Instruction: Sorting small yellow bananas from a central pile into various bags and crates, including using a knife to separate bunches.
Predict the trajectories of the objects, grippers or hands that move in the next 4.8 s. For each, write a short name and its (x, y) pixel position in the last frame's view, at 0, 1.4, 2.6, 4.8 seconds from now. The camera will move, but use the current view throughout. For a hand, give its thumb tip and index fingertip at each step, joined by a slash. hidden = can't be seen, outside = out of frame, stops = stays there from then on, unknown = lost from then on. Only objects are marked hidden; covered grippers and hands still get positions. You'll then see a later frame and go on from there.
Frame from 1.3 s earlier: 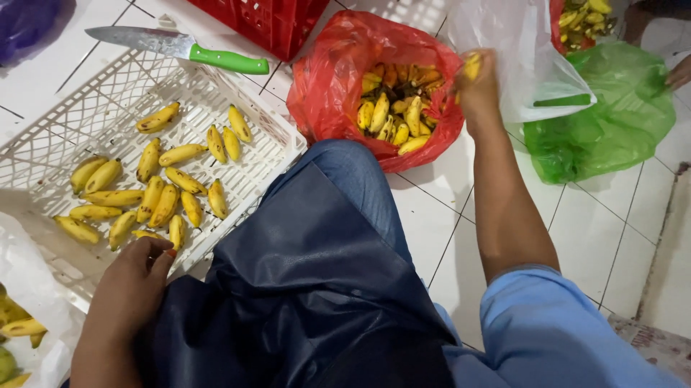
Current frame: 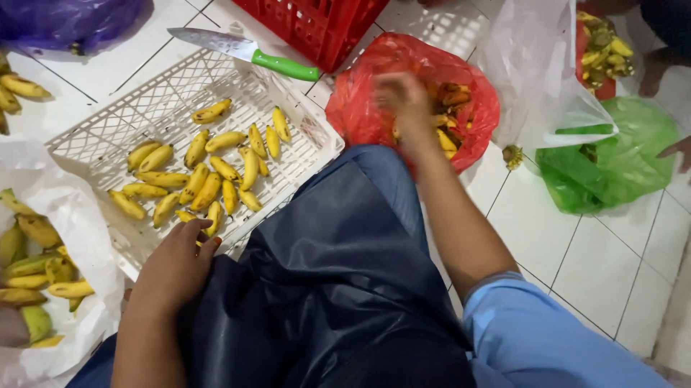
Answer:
blemished yellow banana: hidden (83, 233) outside hidden
left hand: (213, 242)/(207, 227) (91, 243)/(79, 225) outside unknown
right hand: (378, 89)/(379, 73) (205, 210)/(186, 186) (279, 170)/(272, 163) (466, 109)/(464, 105)

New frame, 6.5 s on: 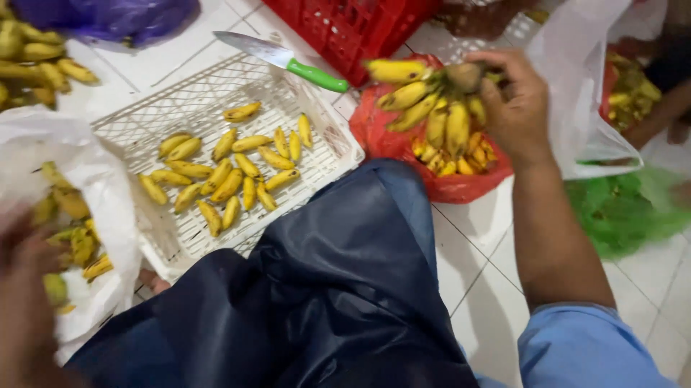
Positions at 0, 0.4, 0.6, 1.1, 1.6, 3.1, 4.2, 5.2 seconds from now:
banana bunch with thick dark stalk: (437, 99) (173, 207) (38, 270) outside outside outside outside outside
small yellow banana: hidden hidden hidden hidden hidden (43, 267) (162, 185) hidden
left hand: (43, 250)/(27, 211) (171, 234)/(143, 186) (98, 256)/(58, 207) outside outside outside outside outside
right hand: (478, 82)/(471, 60) (213, 166)/(180, 155) (59, 219)/(27, 214) outside outside (35, 252)/(18, 267) (141, 165)/(132, 171) outside

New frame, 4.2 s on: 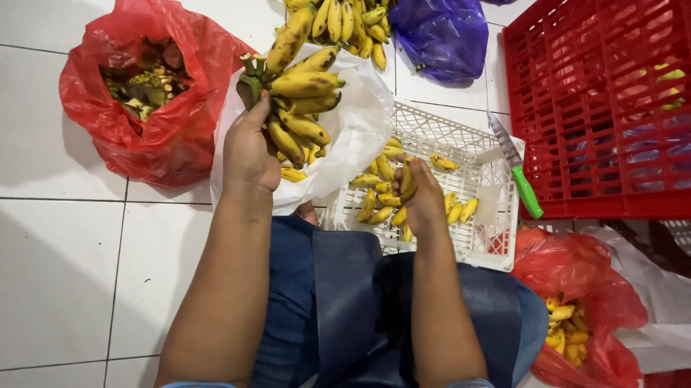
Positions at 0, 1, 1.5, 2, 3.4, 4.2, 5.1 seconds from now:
banana bunch with thick dark stalk: (289, 97) (325, 124) (302, 108) (322, 121) (350, 145) (305, 117) (293, 100)
small yellow banana: hidden (346, 141) (381, 163) hidden hidden hidden hidden
spotted yellow banana: hidden hidden hidden hidden (390, 147) (429, 181) hidden
left hand: (259, 98)/(269, 92) (317, 128)/(313, 120) (291, 107)/(286, 103) (309, 115)/(307, 110) (330, 146)/(339, 131) (280, 90)/(296, 90) (291, 95)/(278, 84)
right hand: (416, 161)/(400, 155) (326, 143)/(342, 123) (391, 146)/(370, 136) (379, 122)/(393, 91) (387, 157)/(399, 140) (432, 189)/(437, 176) (315, 116)/(325, 95)

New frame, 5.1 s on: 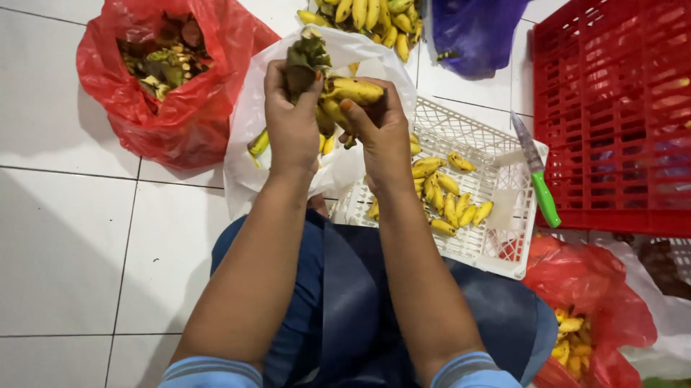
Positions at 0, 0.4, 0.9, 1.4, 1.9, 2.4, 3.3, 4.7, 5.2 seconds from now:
banana bunch with thick dark stalk: (322, 86) (278, 64) (291, 79) (276, 64) (298, 86) (315, 80) (258, 56) hidden hidden
small yellow banana: hidden hidden (310, 104) (341, 101) hidden hidden hidden hidden hidden
small yellow banana: hidden hidden hidden hidden (333, 96) (354, 100) (362, 109) hidden hidden
left hand: (320, 81)/(307, 68) (286, 59)/(267, 50) (272, 66)/(292, 59) (280, 65)/(266, 48) (279, 76)/(297, 63) (308, 72)/(318, 58) (262, 65)/(280, 56) (200, 81)/(191, 75) unknown
right hand: (344, 105)/(355, 84) (352, 115)/(366, 92) (337, 111)/(339, 69) (339, 117)/(348, 87) (340, 113)/(338, 85) (361, 120)/(360, 99) (364, 134)/(372, 103) (479, 279)/(482, 264) (592, 349)/(588, 344)

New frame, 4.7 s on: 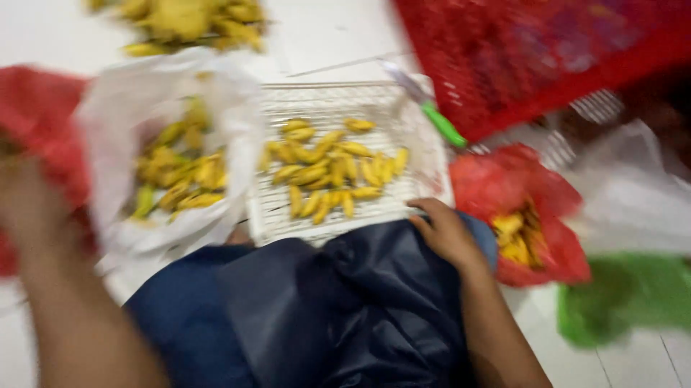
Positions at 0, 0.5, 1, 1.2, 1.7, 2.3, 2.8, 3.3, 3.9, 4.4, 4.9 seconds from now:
pair of yellow bananas: hidden hidden hidden hidden hidden (558, 246) (588, 241) (471, 173) (418, 145) stops
banana bunch with round green stalk: hidden hidden (524, 225) (524, 225) (524, 225) (524, 225) (524, 225) (524, 225) (524, 225) (519, 222) (644, 218)
right hand: (414, 220)/(411, 205) (536, 228)/(532, 225) (532, 231)/(531, 212) (526, 224)/(531, 204) (528, 254)/(528, 251) (542, 251)/(543, 242) (593, 236)/(582, 230) (483, 159)/(471, 143) (566, 196)/(560, 191) (530, 217)/(534, 208) (641, 226)/(681, 210)

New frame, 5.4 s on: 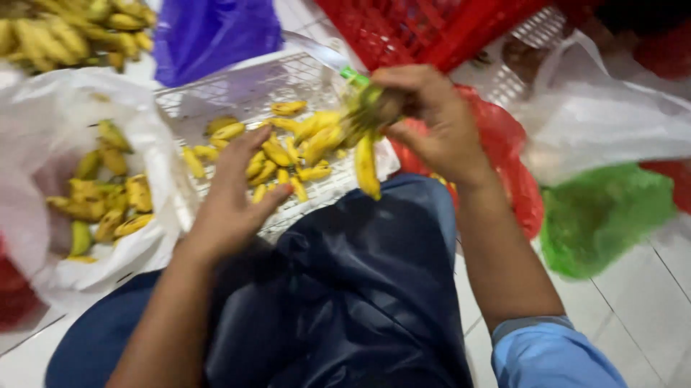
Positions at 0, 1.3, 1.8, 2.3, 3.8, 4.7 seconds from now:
banana bunch with round green stalk: (348, 127) (249, 153) (121, 138) (129, 140) (182, 146) (246, 151)
small yellow banana: hidden hidden (273, 144) (258, 145) hidden hidden
left hand: (286, 192)/(265, 131) (231, 151)/(224, 139) (89, 140)/(92, 128) (93, 142)/(98, 125) (153, 139)/(177, 143) (250, 161)/(235, 163)
right hand: (384, 130)/(383, 81) (256, 151)/(250, 135) (264, 130)/(253, 123) (259, 143)/(249, 126) (217, 179)/(215, 149) (231, 137)/(222, 111)

